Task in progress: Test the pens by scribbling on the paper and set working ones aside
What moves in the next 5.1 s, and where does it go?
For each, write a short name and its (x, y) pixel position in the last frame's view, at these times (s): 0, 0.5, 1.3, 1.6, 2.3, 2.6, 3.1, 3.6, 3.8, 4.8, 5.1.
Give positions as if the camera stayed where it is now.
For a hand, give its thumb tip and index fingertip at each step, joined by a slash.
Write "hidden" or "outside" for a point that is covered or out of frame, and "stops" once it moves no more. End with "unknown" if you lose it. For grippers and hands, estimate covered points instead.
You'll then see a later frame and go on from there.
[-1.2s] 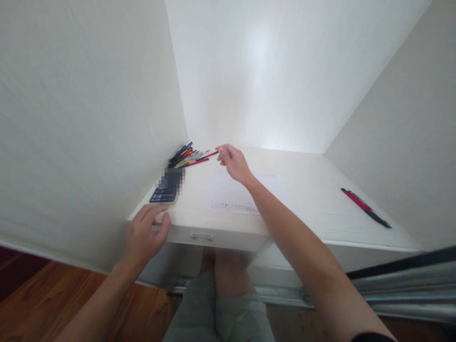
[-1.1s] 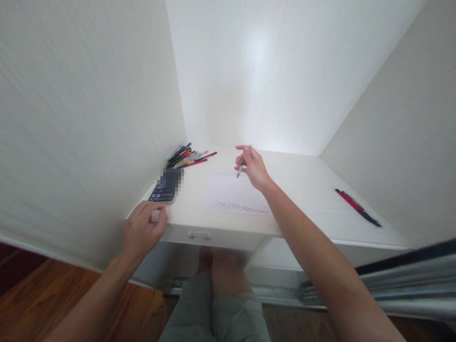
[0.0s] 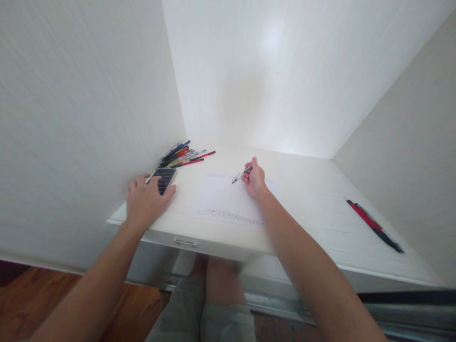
clear pen barrel: (242, 174) (242, 173) (243, 164) (241, 167) (240, 166) (241, 166) (239, 166) (238, 168) (237, 168) (234, 170) (234, 171)
small black and clear pen cap: hidden hidden (222, 173) (221, 176) (214, 174) (216, 174) (210, 171) (214, 174) (215, 175) (210, 170) (210, 170)
left hand: (172, 186)/(161, 180) (170, 187)/(158, 179) (226, 175)/(224, 174) (224, 177)/(221, 176) (222, 174)/(219, 175) (221, 176)/(219, 172) (217, 170)/(217, 166) (220, 174)/(218, 175) (222, 177)/(221, 173) (216, 170)/(211, 168) (216, 170)/(211, 167)
right hand: (254, 157)/(247, 166) (253, 155)/(247, 166) (243, 154)/(239, 165) (244, 153)/(237, 166) (242, 154)/(236, 166) (243, 154)/(237, 165) (242, 156)/(237, 165) (241, 158)/(236, 167) (239, 158)/(235, 167) (232, 168)/(235, 170) (231, 173)/(234, 170)

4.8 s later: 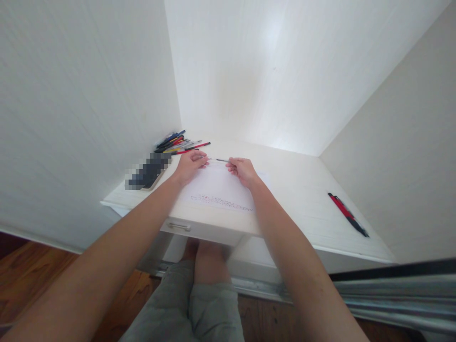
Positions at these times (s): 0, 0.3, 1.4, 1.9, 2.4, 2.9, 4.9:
small black and clear pen cap: (205, 159) (205, 159) (199, 157) (211, 168) (209, 171) stops
left hand: (210, 159)/(206, 157) (211, 159)/(205, 157) (204, 155)/(200, 152) (206, 155)/(203, 151) (203, 154)/(200, 149) (201, 156)/(202, 148) unknown
right hand: (226, 158)/(229, 161) (225, 163)/(228, 161) (234, 161)/(237, 159) (232, 155)/(237, 148) (243, 147)/(246, 140) (250, 152)/(250, 147) (224, 175)/(217, 176)

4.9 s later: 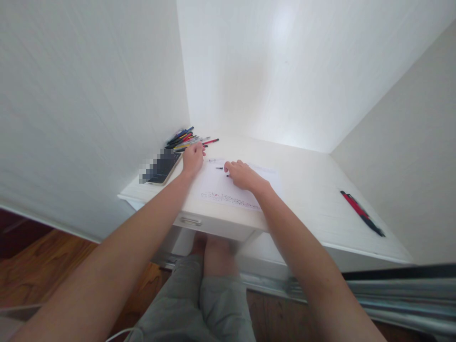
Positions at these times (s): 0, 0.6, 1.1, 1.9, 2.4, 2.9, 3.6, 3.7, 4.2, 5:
thin black ink refill: hidden (241, 155) (274, 159) (270, 166) (265, 167) stops
right hand: (234, 172)/(227, 173) (242, 145)/(241, 152) (268, 151)/(278, 158) (260, 165)/(262, 166) (259, 168)/(260, 169) stops

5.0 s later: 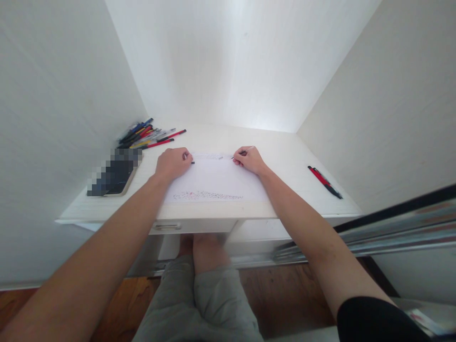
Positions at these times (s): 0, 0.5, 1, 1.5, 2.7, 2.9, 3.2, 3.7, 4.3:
thin black ink refill: (240, 155) (241, 155) (241, 155) (243, 148) (248, 186) (238, 186) (207, 185) stops
right hand: (236, 156)/(235, 159) (236, 156)/(235, 159) (236, 157)/(235, 159) (239, 150)/(240, 152) (242, 189)/(241, 190) (231, 189)/(231, 190) (200, 188)/(200, 190) stops

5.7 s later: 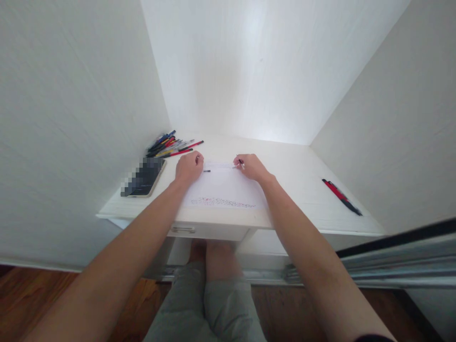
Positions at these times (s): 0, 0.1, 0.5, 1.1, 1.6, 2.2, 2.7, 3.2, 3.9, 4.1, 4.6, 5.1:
clear pen barrel: hidden hidden hidden hidden (239, 161) (236, 161) (234, 164) (233, 160) (226, 166) (229, 167) (260, 150) (256, 152)
thin black ink refill: (240, 164) (240, 165) (234, 161) (231, 164) (236, 157) (235, 160) (237, 162) hidden hidden hidden (264, 139) (260, 140)
left hand: (200, 157)/(203, 162) (202, 158)/(203, 162) (216, 167)/(217, 163) (221, 171)/(219, 173) (222, 170)/(219, 174) (222, 168)/(219, 171) (222, 166)/(223, 168) (223, 163)/(223, 163) (223, 161)/(221, 162) (230, 161)/(228, 163) (237, 148)/(239, 146) (243, 153)/(245, 154)
right hand: (240, 164)/(235, 166) (240, 166)/(234, 168) (232, 165)/(227, 164) (223, 169)/(224, 168) (237, 147)/(230, 156) (230, 154)/(230, 162) (226, 164)/(224, 164) (229, 158)/(230, 161) (221, 168)/(221, 172) (223, 163)/(223, 168) (258, 140)/(255, 144) (257, 142)/(255, 148)

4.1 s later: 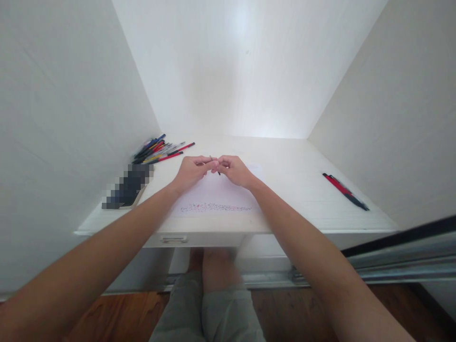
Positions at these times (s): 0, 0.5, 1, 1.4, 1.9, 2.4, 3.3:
clear pen barrel: (220, 168) (253, 147) (249, 150) (249, 152) (245, 152) (239, 157) (229, 161)
thin black ink refill: hidden (257, 135) (252, 137) (251, 140) (250, 143) (240, 147) (222, 140)
left hand: (220, 162)/(218, 164) (230, 147)/(233, 146) (237, 153)/(240, 153) (232, 151)/(235, 149) (231, 156)/(232, 157) (236, 163)/(236, 155) (224, 144)/(224, 139)
right hand: (213, 165)/(214, 170) (250, 137)/(248, 142) (248, 139)/(247, 146) (248, 141)/(247, 148) (246, 143)/(246, 150) (238, 147)/(239, 153) (227, 156)/(228, 160)

